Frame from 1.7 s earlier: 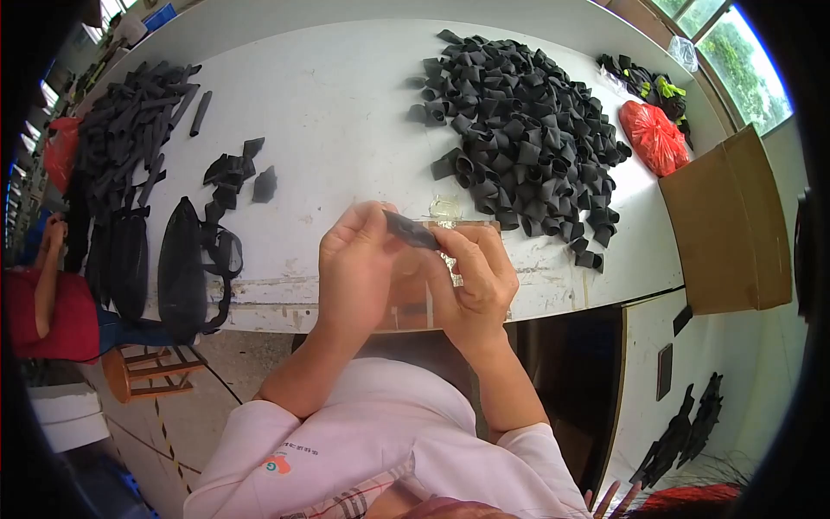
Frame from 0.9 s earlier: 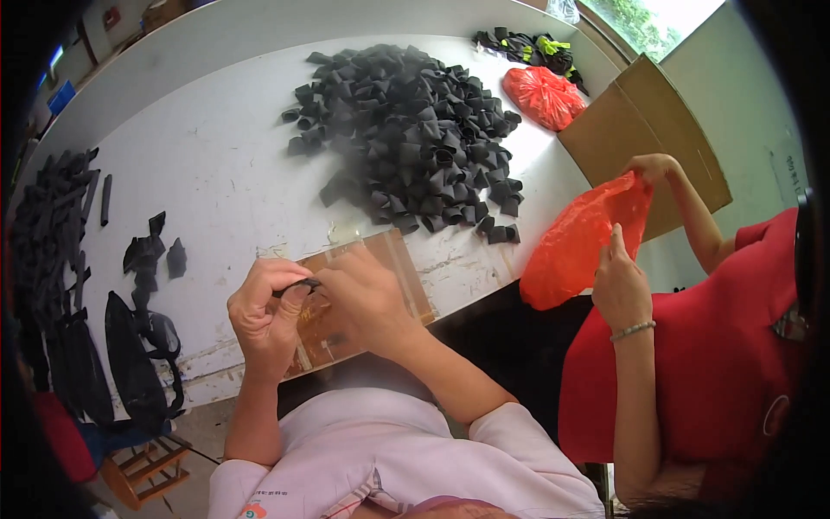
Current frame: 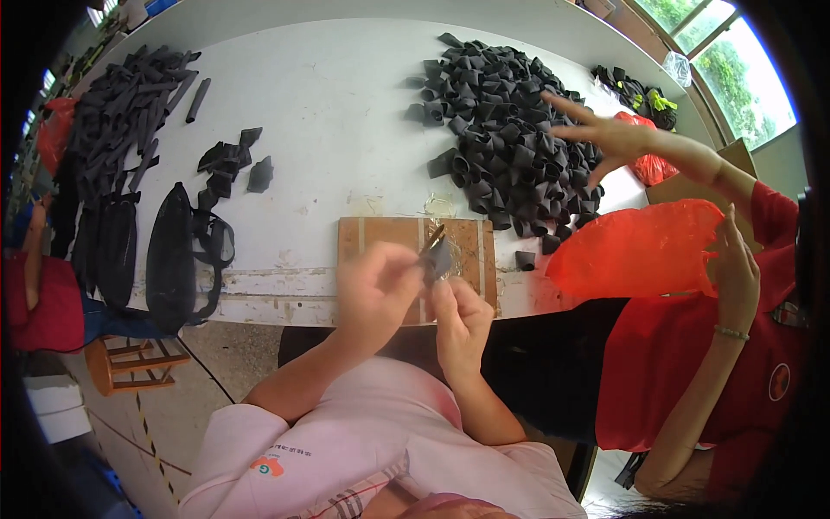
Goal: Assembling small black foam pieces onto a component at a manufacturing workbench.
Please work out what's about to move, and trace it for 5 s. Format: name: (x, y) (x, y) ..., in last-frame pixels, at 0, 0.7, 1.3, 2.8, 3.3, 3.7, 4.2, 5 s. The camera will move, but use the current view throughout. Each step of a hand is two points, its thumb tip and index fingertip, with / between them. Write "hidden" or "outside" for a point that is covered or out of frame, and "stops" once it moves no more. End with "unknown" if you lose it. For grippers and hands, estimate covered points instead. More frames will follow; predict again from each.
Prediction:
small black fabric piece: (437, 259) (438, 283) hidden hidden hidden hidden hidden hidden
bunch of small black fabric pieces: (228, 160) (228, 160) (232, 149) (289, 195) (304, 209) (295, 217) stops
small black fabric piece: hidden hidden hidden hidden (207, 192) (207, 192) (210, 202) (346, 210)
left hand: (420, 269)/(414, 264) (422, 284)/(422, 275) (280, 155)/(245, 132) (311, 198)/(302, 172) (337, 212)/(324, 186) (254, 192)/(244, 177) (211, 206)/(212, 207) (329, 218)/(328, 207)
right hand: (434, 291)/(431, 293) (447, 293)/(450, 296) (483, 255)/(489, 249) (453, 261)/(459, 258) (468, 254)/(474, 252) (466, 255)/(470, 254) (463, 253)/(466, 252) (461, 252)/(463, 254)

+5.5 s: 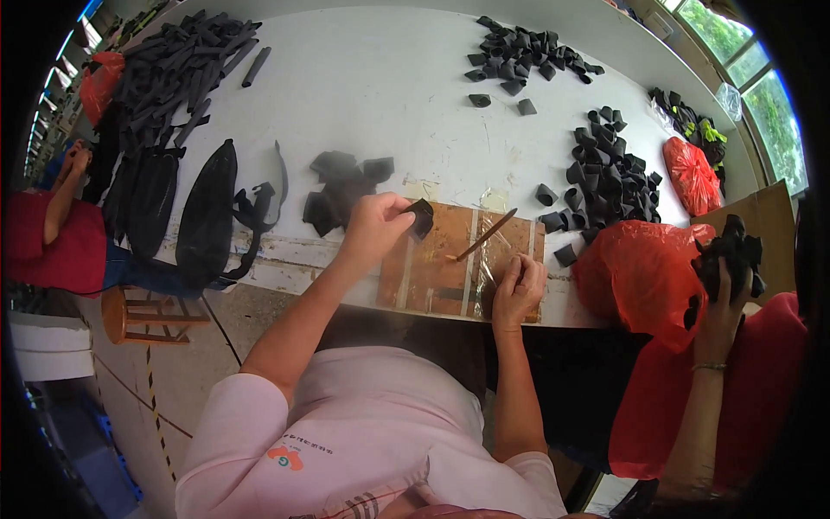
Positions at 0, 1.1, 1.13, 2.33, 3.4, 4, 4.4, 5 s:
small black fabric piece: (420, 217) (457, 290) (457, 290) (496, 219) (490, 196) (485, 204) (588, 151) hidden
left hand: (410, 215)/(412, 215) (447, 308)/(448, 302) (446, 307)/(447, 299) (476, 197)/(480, 160) (449, 181)/(460, 179) (506, 216)/(511, 204) (346, 150)/(339, 140) (313, 164)/(307, 166)
right hand: (511, 261)/(511, 264) (455, 308)/(463, 304) (454, 306)/(462, 301) (507, 203)/(496, 221) (500, 220)/(511, 211) (515, 228)/(521, 216) (602, 184)/(582, 184) (452, 281)/(449, 276)

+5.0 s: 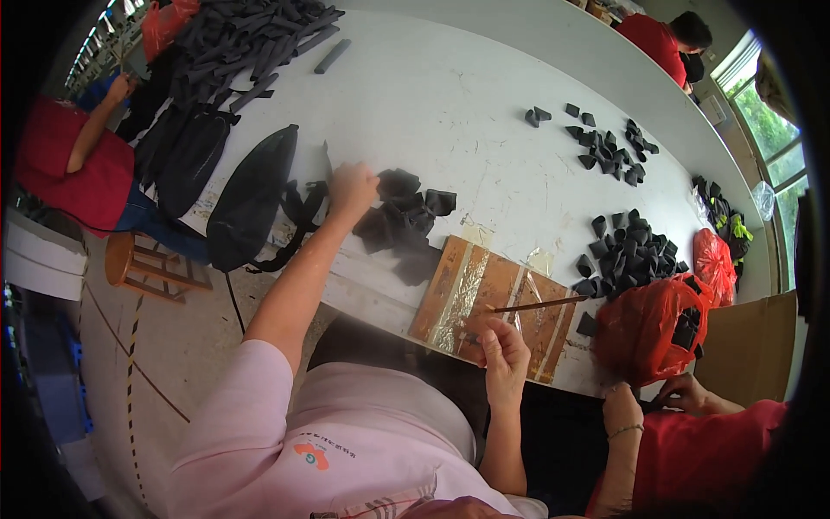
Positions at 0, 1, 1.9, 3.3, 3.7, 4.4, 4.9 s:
small black fabric piece: hidden (502, 346) (495, 328) (568, 304) (562, 282) (607, 263) (595, 312)
left hand: (372, 176)/(365, 176) (486, 329)/(488, 334) (475, 337)/(477, 334) (560, 294)/(574, 278) (540, 257)/(547, 257) (454, 189)/(456, 193) (385, 165)/(374, 164)
right hand: (489, 333)/(485, 326) (502, 338)/(493, 333) (482, 345)/(492, 338) (579, 300)/(576, 290) (559, 301)/(574, 295) (618, 276)/(613, 277) (483, 341)/(484, 338)

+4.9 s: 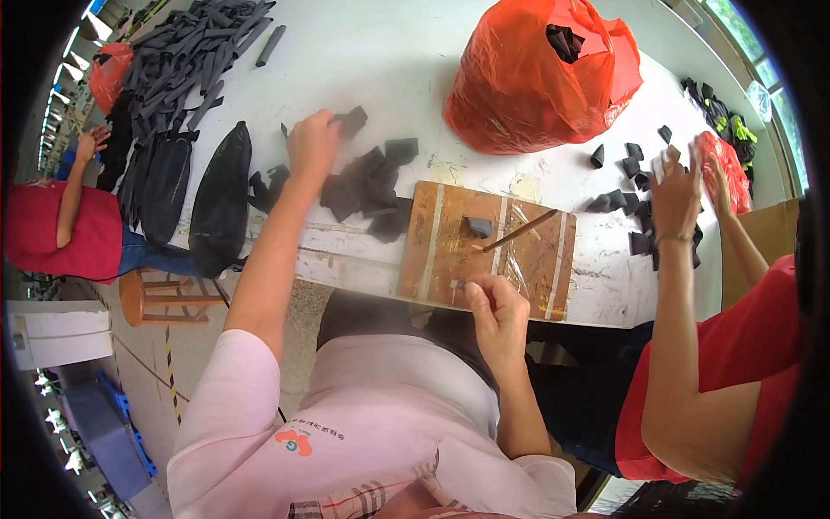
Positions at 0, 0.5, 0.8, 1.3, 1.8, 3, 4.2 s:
small black fabric piece: hidden (487, 259) (502, 262) (487, 277) (500, 281) (520, 201) hidden
small black fabric piece: (349, 123) (361, 134) (361, 134) (361, 134) (361, 134) (361, 134) (452, 240)
left hand: (341, 129)/(331, 131) (458, 258)/(462, 255) (485, 282)/(486, 273) (476, 282)/(476, 275) (485, 279)/(492, 262) (484, 185)/(498, 180) (452, 260)/(452, 221)
right hand: (474, 287)/(476, 284) (489, 267)/(482, 264) (507, 271)/(496, 266) (487, 287)/(498, 277) (518, 285)/(512, 280) (531, 225)/(542, 217) (461, 249)/(457, 241)

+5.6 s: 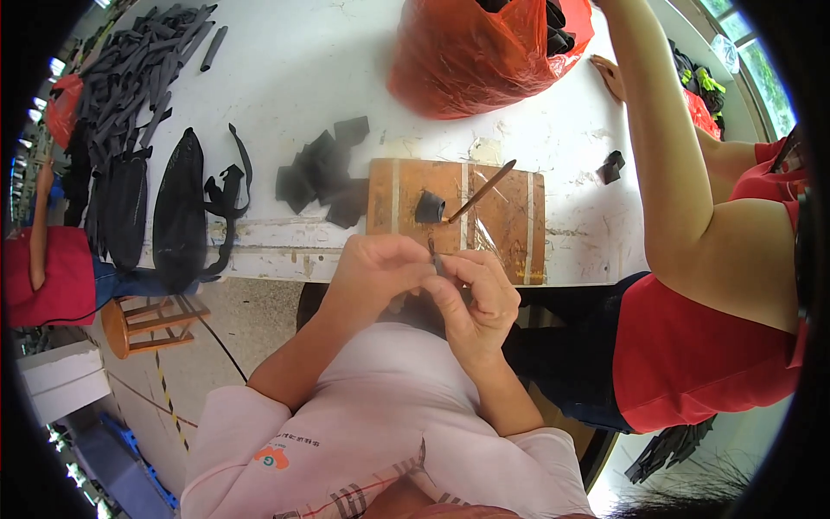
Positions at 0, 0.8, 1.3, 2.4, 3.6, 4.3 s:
small black fabric piece: (437, 262) (441, 263) (435, 242) (483, 189) (468, 181) (569, 133)
small black fabric piece: (429, 206) (429, 206) (429, 206) (429, 206) (429, 206) (479, 160)
left hand: (428, 272)/(427, 270) (430, 260)/(435, 262) (427, 247)/(424, 238) (469, 169)/(477, 157) (446, 166)/(453, 160) (463, 181)/(457, 162)
right hand: (427, 284)/(443, 262) (446, 277)/(450, 257) (450, 253)/(451, 241) (502, 168)/(490, 194) (494, 189)/(500, 191) (505, 243)/(493, 248)

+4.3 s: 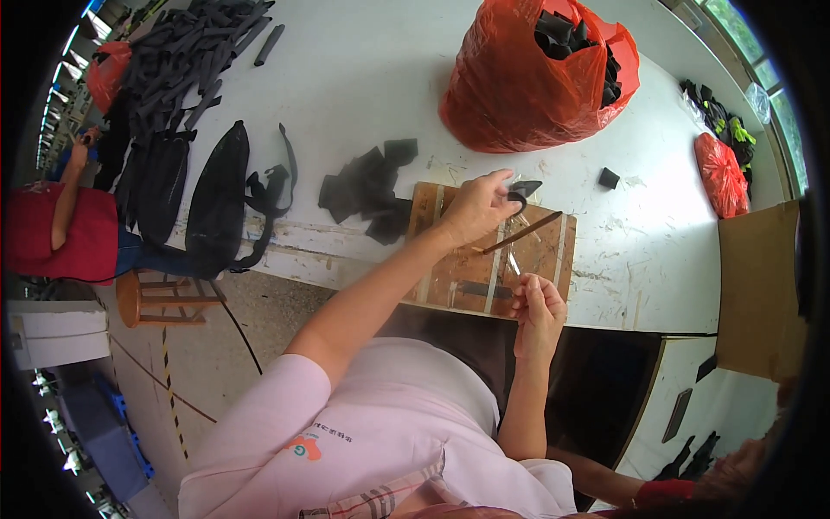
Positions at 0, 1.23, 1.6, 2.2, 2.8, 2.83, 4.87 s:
small black fabric piece: (521, 193) (495, 269) (486, 266) (481, 250) (525, 247) (534, 235) (568, 214)
left hand: (503, 212)/(500, 192) (483, 282)/(486, 271) (478, 279)/(478, 274) (466, 259)/(469, 251) (504, 221)/(517, 209) (517, 210)/(534, 198) (473, 165)/(470, 157)
right hand: (536, 277)/(524, 280) (507, 263)/(497, 264) (498, 263)/(489, 266) (481, 270)/(488, 264) (558, 226)/(541, 247) (574, 207)/(555, 232) (595, 218)/(591, 223)

